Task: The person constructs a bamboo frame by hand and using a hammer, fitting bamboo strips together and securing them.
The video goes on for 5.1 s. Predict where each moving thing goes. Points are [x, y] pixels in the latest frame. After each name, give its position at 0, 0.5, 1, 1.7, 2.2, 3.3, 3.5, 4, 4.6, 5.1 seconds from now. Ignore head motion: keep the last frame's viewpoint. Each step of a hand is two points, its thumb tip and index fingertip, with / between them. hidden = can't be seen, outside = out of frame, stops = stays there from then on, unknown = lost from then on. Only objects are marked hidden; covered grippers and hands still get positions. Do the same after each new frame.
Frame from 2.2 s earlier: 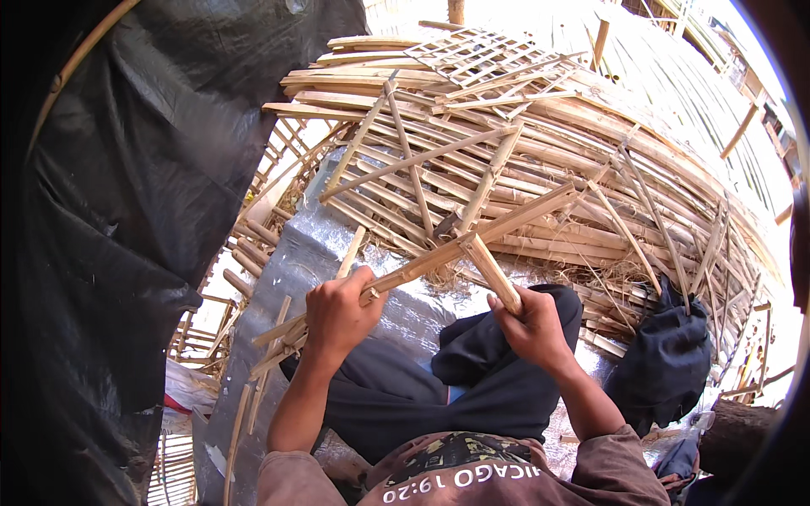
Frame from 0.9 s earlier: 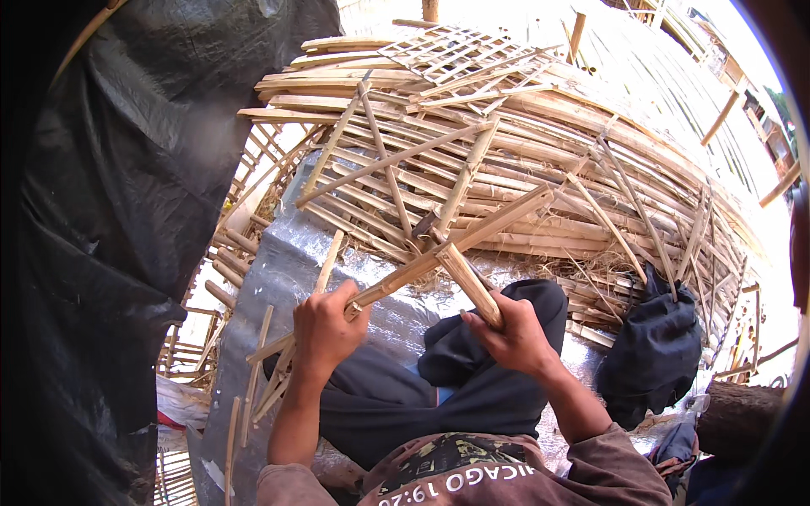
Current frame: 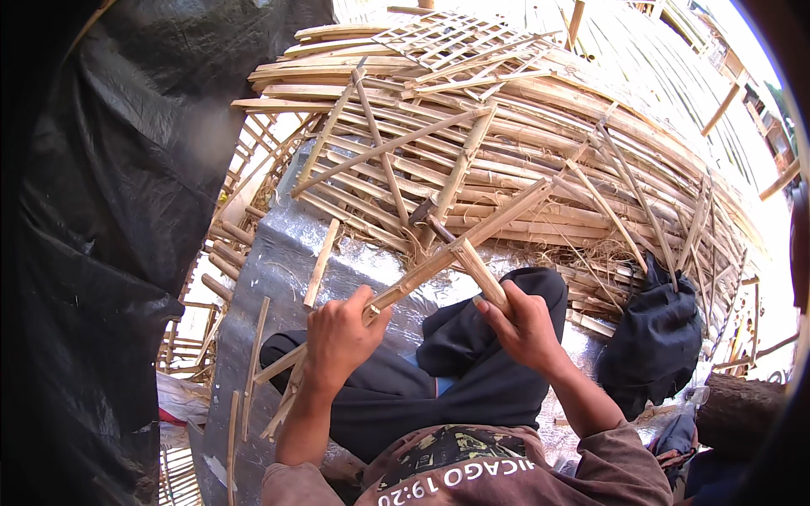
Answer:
bamboo frame with crossbar and prongs: [405, 285] [407, 300] [407, 302] [427, 309] [433, 298] [442, 335] [443, 343] [443, 355] [415, 340] [385, 349]
flat bamboo strip: [294, 379] [288, 383] [286, 388] [287, 406] [291, 398] [299, 387] [306, 386] [308, 388] [303, 388] [278, 426]
left hand: [388, 309]/[367, 306] [383, 319]/[364, 323] [387, 320]/[367, 324] [408, 296]/[409, 299] [418, 272]/[412, 285] [425, 296]/[422, 302] [429, 305]/[423, 312] [422, 318]/[420, 327] [421, 326]/[417, 319] [356, 345]/[343, 361]
right hand: [479, 308]/[500, 309] [491, 298]/[518, 300] [491, 300]/[514, 305] [468, 332]/[485, 324] [461, 325]/[485, 334] [479, 339]/[499, 325] [477, 340]/[497, 320] [480, 354]/[503, 328] [488, 337]/[496, 328] [469, 338]/[493, 338]

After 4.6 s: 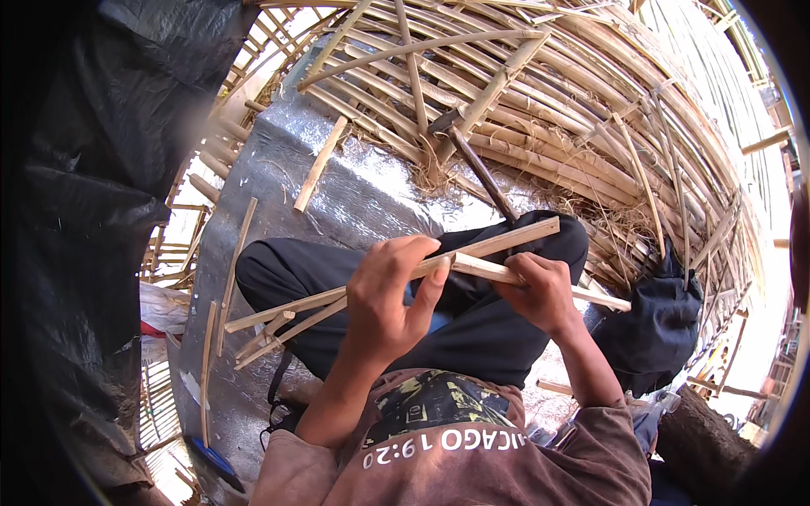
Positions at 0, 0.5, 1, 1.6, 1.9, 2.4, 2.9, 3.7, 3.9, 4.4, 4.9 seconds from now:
bamboo frame with crossbar and prongs: [418, 269] [380, 272] [375, 242] [384, 239] [383, 246] [374, 233] [364, 232] [409, 185] [411, 170] [391, 205] [379, 210]
flat bamboo strip: [266, 335] [245, 359] [263, 308] [277, 292] [277, 293] [269, 305] [264, 311] [264, 311] [264, 311] [268, 314] [292, 274]
left hand: [433, 256]/[428, 246] [346, 264]/[328, 279] [348, 226]/[333, 247] [378, 215]/[364, 228] [376, 214]/[364, 229] [367, 204]/[356, 219] [352, 207]/[341, 223] [272, 274]/[249, 266] [276, 302]/[249, 291] [273, 263]/[272, 250] [342, 221]/[343, 214]
right hand: [499, 281]/[510, 273] [477, 276]/[503, 282] [483, 270]/[507, 283] [484, 275]/[500, 285] [485, 290]/[493, 292] [499, 270]/[515, 268] [501, 283]/[525, 290] [524, 267]/[543, 284] [527, 255]/[542, 269] [499, 269]/[515, 261] [511, 233]/[519, 232]

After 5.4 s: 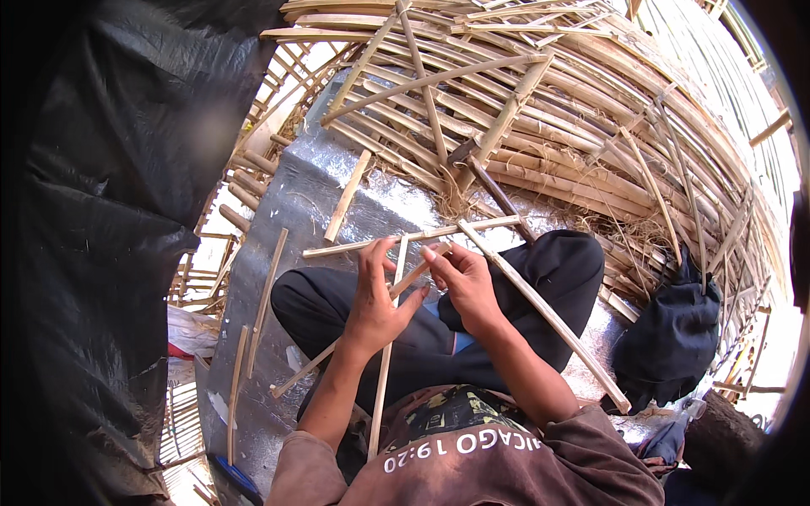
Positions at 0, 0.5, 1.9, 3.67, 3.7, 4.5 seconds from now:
flat bamboo strip: [361, 323] [371, 322] [337, 251] [313, 303] [311, 303] [264, 306]
hammer with wooden handle: [490, 186] [490, 186] [487, 172] [429, 185] [429, 189] [382, 256]
left hand: [421, 293]/[391, 240] [399, 312]/[391, 304] [371, 233]/[364, 218] [338, 269]/[333, 282] [332, 273]/[328, 286] [278, 286]/[286, 289]
right hand: [429, 254]/[423, 256] [453, 243]/[441, 249] [509, 203]/[515, 189] [464, 222]/[478, 208] [459, 228]/[473, 217] [416, 292]/[432, 285]

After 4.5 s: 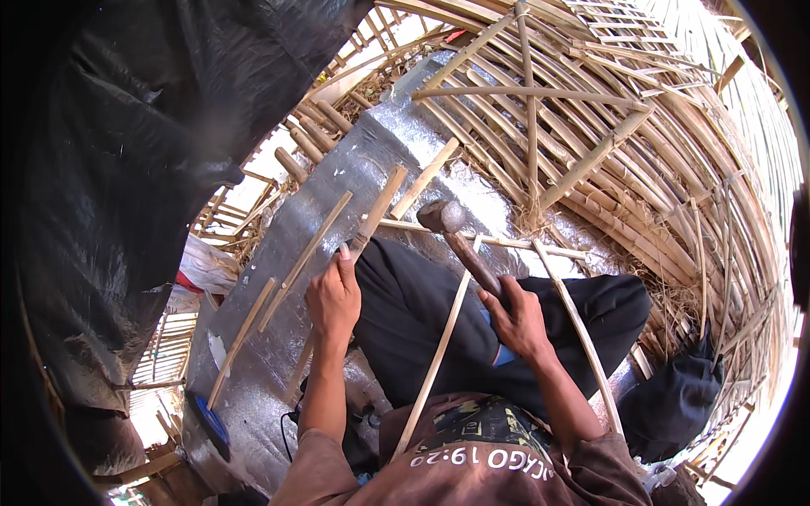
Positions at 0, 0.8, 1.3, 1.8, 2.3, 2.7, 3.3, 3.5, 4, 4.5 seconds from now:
flat bamboo strip: [339, 276] [344, 289] [352, 282] [356, 285] stops
hammer with wooden handle: [467, 253] [476, 243] [472, 189] [498, 176] [554, 161] [485, 206] [514, 171] [466, 233] [497, 224] [538, 209]
left hand: [344, 253]/[346, 256] [356, 265]/[350, 269] [368, 256]/[366, 240] [377, 254]/[370, 246] [382, 251]/[375, 244] [380, 255]/[374, 249] [381, 252]/[370, 232] [383, 248]/[372, 227] [384, 255]/[377, 240] [380, 254]/[375, 235]
right hand: [482, 297]/[497, 292] [485, 284]/[500, 277] [484, 254]/[502, 242] [494, 246]/[509, 242] [521, 237]/[529, 241] [491, 260]/[502, 262] [500, 239]/[510, 248] [486, 270]/[499, 271] [488, 263]/[502, 264] [501, 252]/[511, 255]

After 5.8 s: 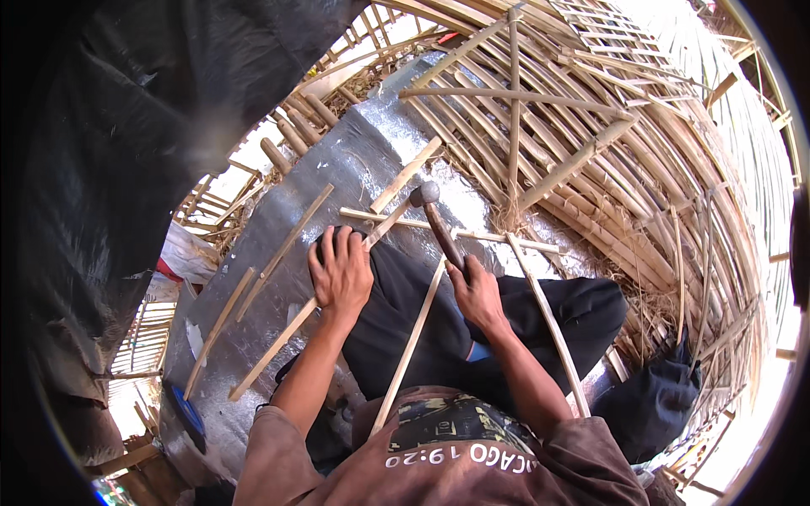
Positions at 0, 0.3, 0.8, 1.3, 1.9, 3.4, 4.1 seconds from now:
bamboo frame with crossbar and prongs: [453, 234] [453, 234] [453, 234] [453, 234] [453, 234] [457, 14] [500, 79]
flat bamboo strip: [337, 277] [340, 276] [372, 228] [474, 205] [342, 227] [289, 129] [420, 137]
hammer with wooden handle: [439, 229] [503, 185] [551, 254] [632, 273] [565, 329] [482, 229] [648, 254]
left hand: [366, 245]/[359, 239] [368, 248]/[357, 242] [410, 214]/[400, 205] [527, 194]/[501, 193] [389, 241]/[364, 223] [309, 128]/[313, 96] [449, 132]/[437, 126]
right hand: [454, 267]/[468, 273] [491, 235]/[494, 246] [536, 290]/[532, 303] [615, 311]/[617, 321] [555, 380]/[576, 366] [496, 283]/[511, 272] [623, 287]/[627, 294]

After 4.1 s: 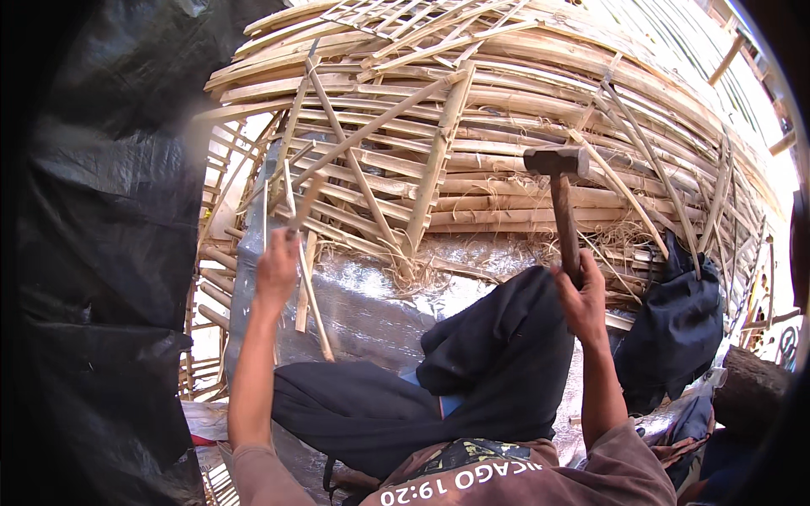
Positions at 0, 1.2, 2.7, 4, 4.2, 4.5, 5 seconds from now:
flat bamboo strip: [278, 259] [403, 210] [412, 209] stops
hammer with wooden handle: [563, 213] [524, 208] [513, 169] [536, 142] [521, 159] [519, 172] [511, 174]
left hand: [297, 238]/[287, 237] [426, 172]/[420, 175] [435, 177]/[424, 166] stops
right hand: [553, 269]/[562, 271] [537, 246]/[548, 241] [524, 195]/[537, 195] [532, 181]/[542, 187] [528, 196]/[538, 201] [527, 199]/[537, 201] [522, 204]/[533, 206]

